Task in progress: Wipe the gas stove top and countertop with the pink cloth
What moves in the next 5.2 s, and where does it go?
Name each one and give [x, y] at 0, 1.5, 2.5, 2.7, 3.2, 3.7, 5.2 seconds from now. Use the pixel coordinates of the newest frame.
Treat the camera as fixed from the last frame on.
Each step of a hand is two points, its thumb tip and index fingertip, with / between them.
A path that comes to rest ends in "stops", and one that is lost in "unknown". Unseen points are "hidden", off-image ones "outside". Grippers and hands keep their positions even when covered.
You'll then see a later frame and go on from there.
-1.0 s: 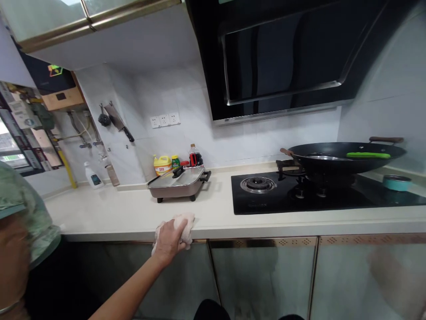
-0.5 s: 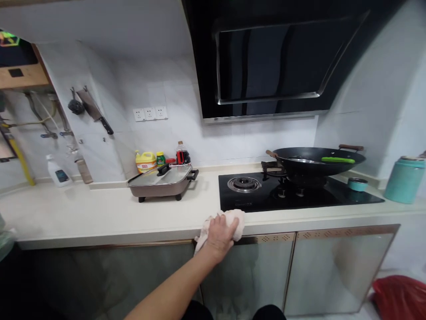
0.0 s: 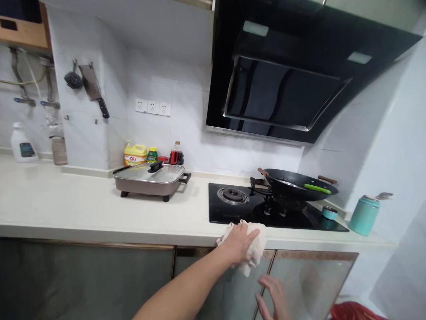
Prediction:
pink cloth: [248, 244] [249, 236] [194, 235] [189, 237] [272, 236] [310, 240] [259, 202]
left hand: [252, 261]/[259, 232] [177, 216]/[177, 218] [178, 215]/[177, 218] [177, 215]/[176, 217] [179, 215]/[177, 218] [179, 214]/[177, 217] [178, 218]/[178, 221]
right hand: [258, 294]/[256, 280] [256, 242]/[251, 229] [195, 233]/[193, 225] [193, 237]/[186, 228] [277, 241]/[272, 229] [307, 246]/[305, 229] [252, 197]/[256, 197]

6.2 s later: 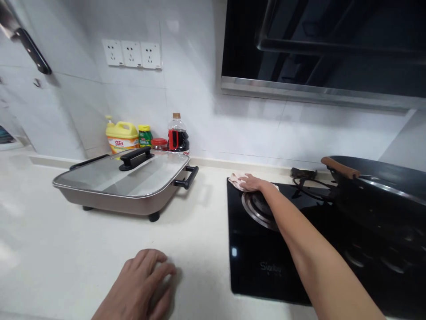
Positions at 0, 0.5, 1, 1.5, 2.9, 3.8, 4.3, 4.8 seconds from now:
pink cloth: [245, 182] [235, 205] [304, 260] [313, 259] [276, 247] [252, 297] [291, 281] [293, 270]
left hand: [167, 288]/[176, 277] [165, 278]/[170, 274] [162, 274]/[167, 275] [164, 272]/[168, 272] [165, 273]/[167, 270] [161, 272]/[165, 270] stops
right hand: [240, 184]/[239, 177] [220, 218]/[222, 203] [292, 275]/[284, 257] [286, 251]/[284, 233] [256, 238]/[253, 222] [239, 311]/[225, 291] [284, 252]/[271, 241] [289, 252]/[284, 226]

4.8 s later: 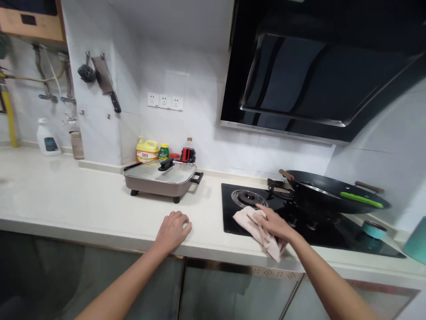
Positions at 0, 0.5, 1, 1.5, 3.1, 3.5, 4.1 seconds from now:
pink cloth: [260, 229] [234, 202] [231, 206] [233, 232] hidden hidden [247, 226]
right hand: [257, 217]/[257, 207] [227, 190]/[228, 188] [223, 201]/[222, 201] [227, 236]/[223, 226] unknown

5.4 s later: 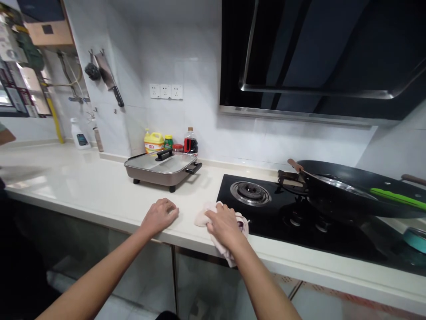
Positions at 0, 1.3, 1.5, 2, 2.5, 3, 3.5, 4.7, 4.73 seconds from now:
pink cloth: [222, 228] [221, 229] [203, 229] [232, 245] [300, 259] [249, 249] [264, 251] [256, 239] [249, 237]
right hand: [211, 226]/[209, 218] [214, 229]/[215, 216] [193, 231]/[197, 220] [219, 237]/[226, 231] [289, 236]/[296, 239] [234, 231]/[241, 229] [253, 236]/[255, 236] [245, 223]/[253, 223] [238, 223]/[247, 222]

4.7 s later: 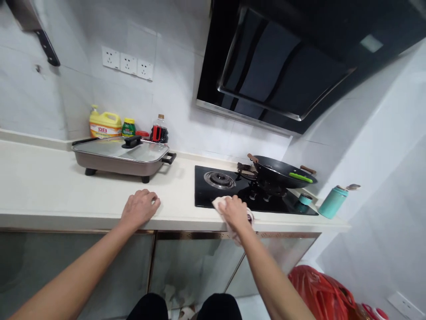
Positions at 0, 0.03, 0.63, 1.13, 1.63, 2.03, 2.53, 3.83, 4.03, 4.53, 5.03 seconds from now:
pink cloth: [230, 213] [225, 213] [218, 192] [228, 207] [204, 204] [180, 219] [250, 214] [183, 220] [181, 220] [244, 221] [217, 223]
right hand: [221, 203]/[226, 203] [216, 204]/[222, 203] [226, 184]/[227, 183] [247, 212]/[248, 216] [189, 205]/[193, 195] [169, 220]/[172, 210] [251, 210]/[250, 206] [173, 223]/[178, 207] [175, 233]/[173, 212] [242, 232]/[244, 217] [209, 231]/[213, 213]

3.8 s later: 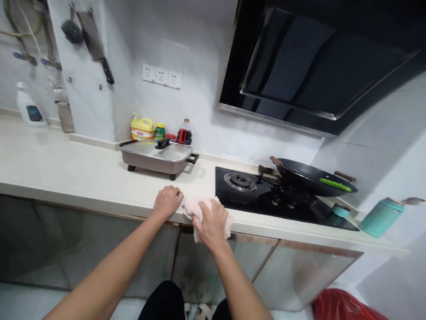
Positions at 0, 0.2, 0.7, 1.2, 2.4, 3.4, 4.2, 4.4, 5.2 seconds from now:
pink cloth: [205, 216] [203, 216] [266, 225] [237, 223] [205, 206] [208, 198] [170, 195] [138, 191] [209, 215]
left hand: [180, 193]/[179, 197] [178, 192]/[178, 196] [179, 193]/[180, 196] [182, 194]/[181, 198] [218, 206]/[214, 195] [223, 198]/[217, 192] [183, 193]/[181, 188] [151, 190]/[150, 185] [226, 225]/[220, 215]
right hand: [196, 218]/[200, 203] [197, 227]/[197, 207] [263, 236]/[265, 220] [229, 230]/[233, 213] [252, 213]/[253, 206] [256, 211]/[254, 208] stops

